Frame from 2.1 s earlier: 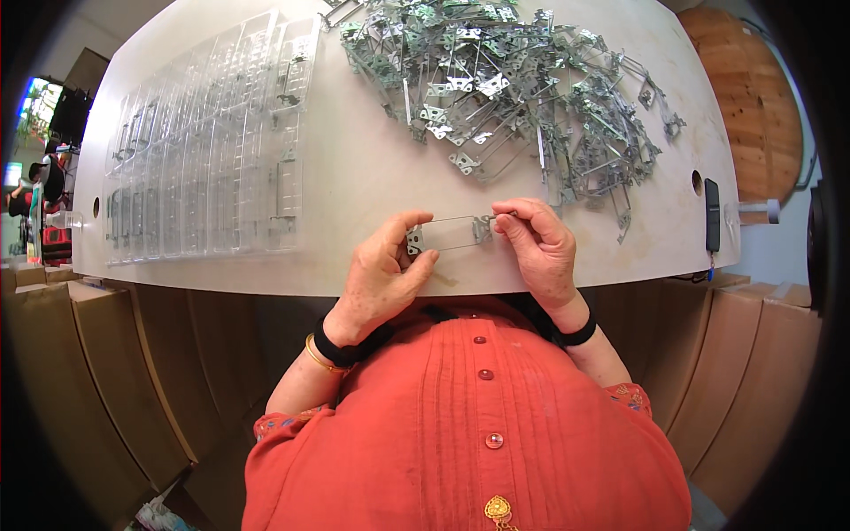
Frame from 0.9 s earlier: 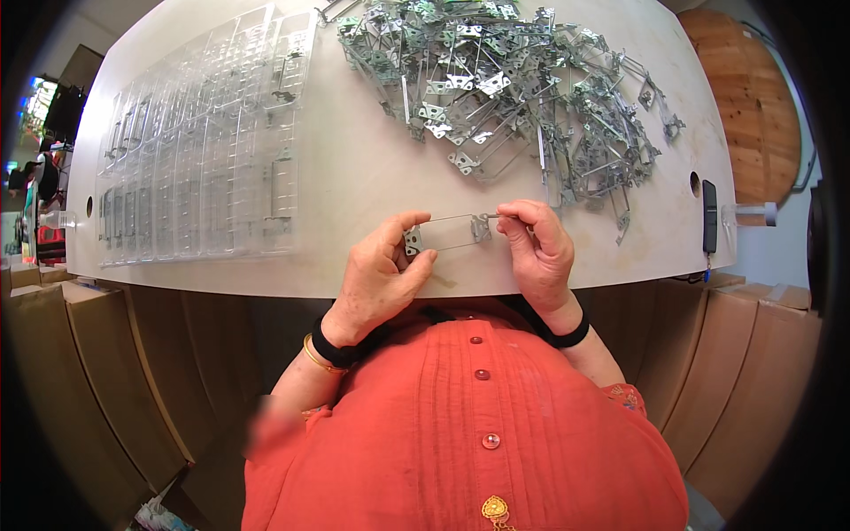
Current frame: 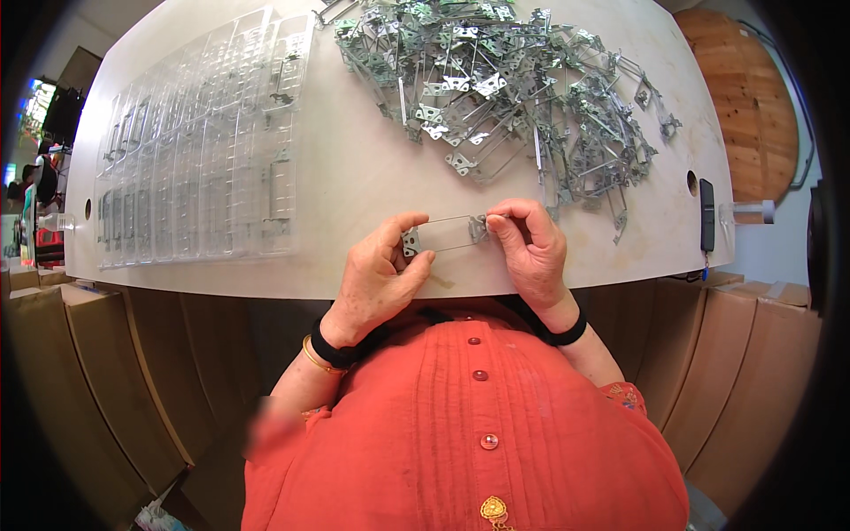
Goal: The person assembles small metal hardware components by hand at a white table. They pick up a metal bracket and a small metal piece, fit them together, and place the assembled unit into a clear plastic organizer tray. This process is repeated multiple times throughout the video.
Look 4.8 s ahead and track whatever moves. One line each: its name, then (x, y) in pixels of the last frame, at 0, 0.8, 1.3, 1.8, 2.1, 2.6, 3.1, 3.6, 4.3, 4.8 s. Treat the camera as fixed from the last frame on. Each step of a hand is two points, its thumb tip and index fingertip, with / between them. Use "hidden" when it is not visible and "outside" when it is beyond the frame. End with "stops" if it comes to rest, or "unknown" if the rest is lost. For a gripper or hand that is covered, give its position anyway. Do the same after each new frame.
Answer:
left hand: (426, 256)/(422, 219) (426, 256)/(422, 219) (427, 256)/(423, 218) (427, 255)/(423, 219) (428, 256)/(424, 220) (433, 255)/(427, 220) (437, 251)/(432, 216) (437, 251)/(433, 214) stops

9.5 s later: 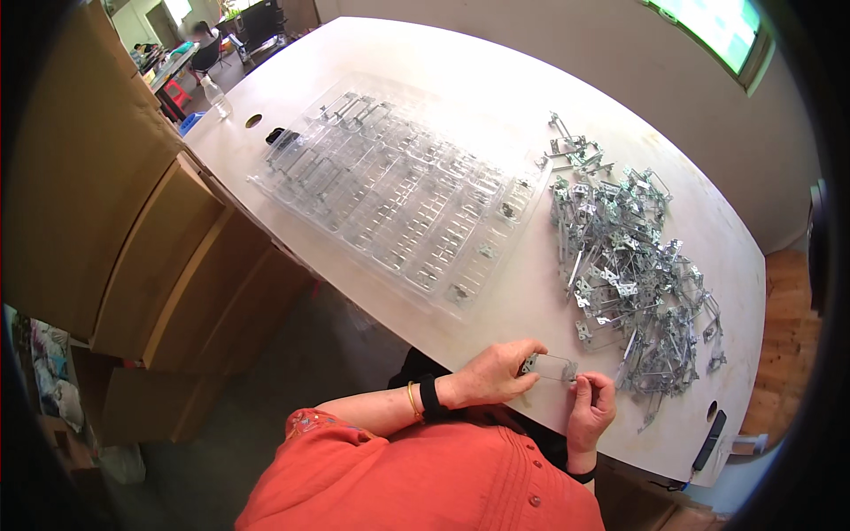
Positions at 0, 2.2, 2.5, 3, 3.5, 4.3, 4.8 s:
thin metal pin: (575, 381) (559, 385) (560, 387) (561, 394) (569, 391) (583, 386) (583, 383)
left hand: (534, 374)/(544, 349) (546, 357)/(558, 329) (558, 367)/(566, 342) (562, 376)/(570, 351) (557, 378)/(562, 346) (551, 380)/(566, 356) (551, 387)/(562, 367)
right hand: (580, 379)/(584, 378) (571, 383)/(574, 383) (568, 385)/(571, 384) (565, 391)/(570, 391) (555, 395)/(561, 391) (592, 387)/(595, 385) (591, 385)/(594, 381)

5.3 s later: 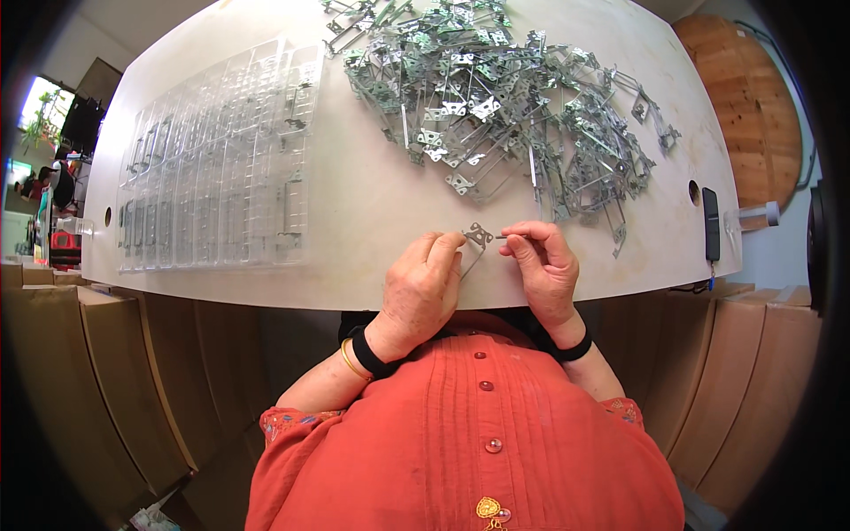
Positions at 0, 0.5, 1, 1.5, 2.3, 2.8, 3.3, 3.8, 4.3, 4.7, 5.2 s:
metal bracket with perforated end plates: (469, 252) (468, 254) (470, 255) (475, 251) (487, 243) (484, 238) (483, 244) (471, 239) (462, 241) (461, 251) (461, 253)
thin metal pin: (502, 236) (501, 237) (500, 239) (497, 244) (505, 232) (508, 225) (510, 230) (513, 231) (511, 230) (495, 242) (487, 246)
left hand: (455, 256)/(460, 239) (472, 273)/(462, 238) (467, 273)/(465, 237) (469, 271)/(467, 237) (477, 258)/(476, 230) (480, 252)/(479, 230) (470, 254)/(475, 234) (475, 258)/(461, 226) (462, 258)/(453, 227) (459, 266)/(454, 232) (461, 266)/(456, 233)
right hand: (512, 241)/(513, 232) (505, 244)/(507, 235) (503, 244)/(505, 235) (501, 244)/(506, 241) (513, 234)/(514, 231) (514, 230)/(516, 228) (520, 232)/(519, 227) (525, 227)/(524, 225) (521, 233)/(521, 225) (501, 250)/(504, 236) (490, 250)/(495, 240)

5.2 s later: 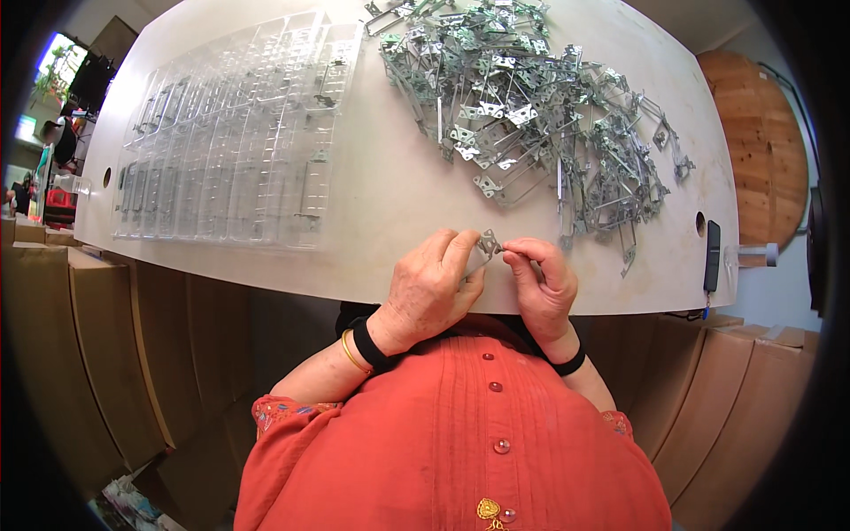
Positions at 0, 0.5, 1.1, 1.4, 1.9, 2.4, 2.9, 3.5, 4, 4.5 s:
metal bracket with perforated end plates: (478, 255) (479, 256) (479, 257) (480, 258) (484, 258) (485, 256) (493, 256) (486, 259) (488, 272) (493, 270)
left hand: (476, 268)/(477, 234) (475, 269)/(477, 235) (475, 269)/(479, 237) (477, 269)/(480, 237) (478, 270)/(482, 240) (480, 271)/(482, 238) (486, 269)/(487, 239) (483, 275)/(485, 243) (477, 286)/(487, 256) (481, 287)/(490, 255)
right hand: (507, 255)/(513, 246) (507, 254)/(513, 245) (505, 255)/(510, 245) (505, 255)/(511, 247) (506, 256)/(512, 249) (510, 255)/(512, 250) (514, 252)/(521, 251) (528, 251)/(533, 247) (514, 256)/(520, 247) (511, 255)/(518, 251)

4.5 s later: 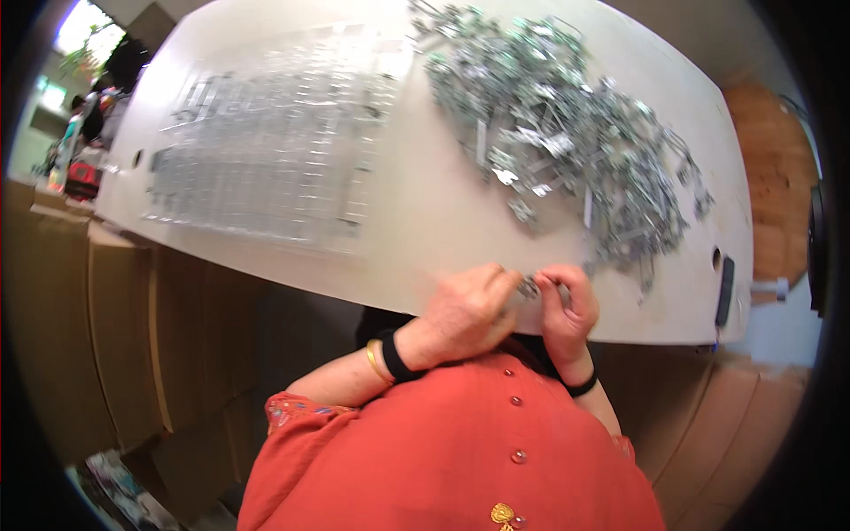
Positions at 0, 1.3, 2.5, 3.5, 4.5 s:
metal bracket with perforated end plates: (521, 292) (532, 295) (519, 292) (518, 260) (489, 272)
left hand: (507, 307)/(520, 277) (514, 307)/(524, 280) (508, 306)/(520, 278) (516, 283)/(526, 232) (456, 289)/(468, 277)
right hand: (538, 279)/(545, 276) (548, 278)/(552, 276) (543, 280)/(552, 275) (550, 276)/(551, 269) (556, 266)/(556, 266)

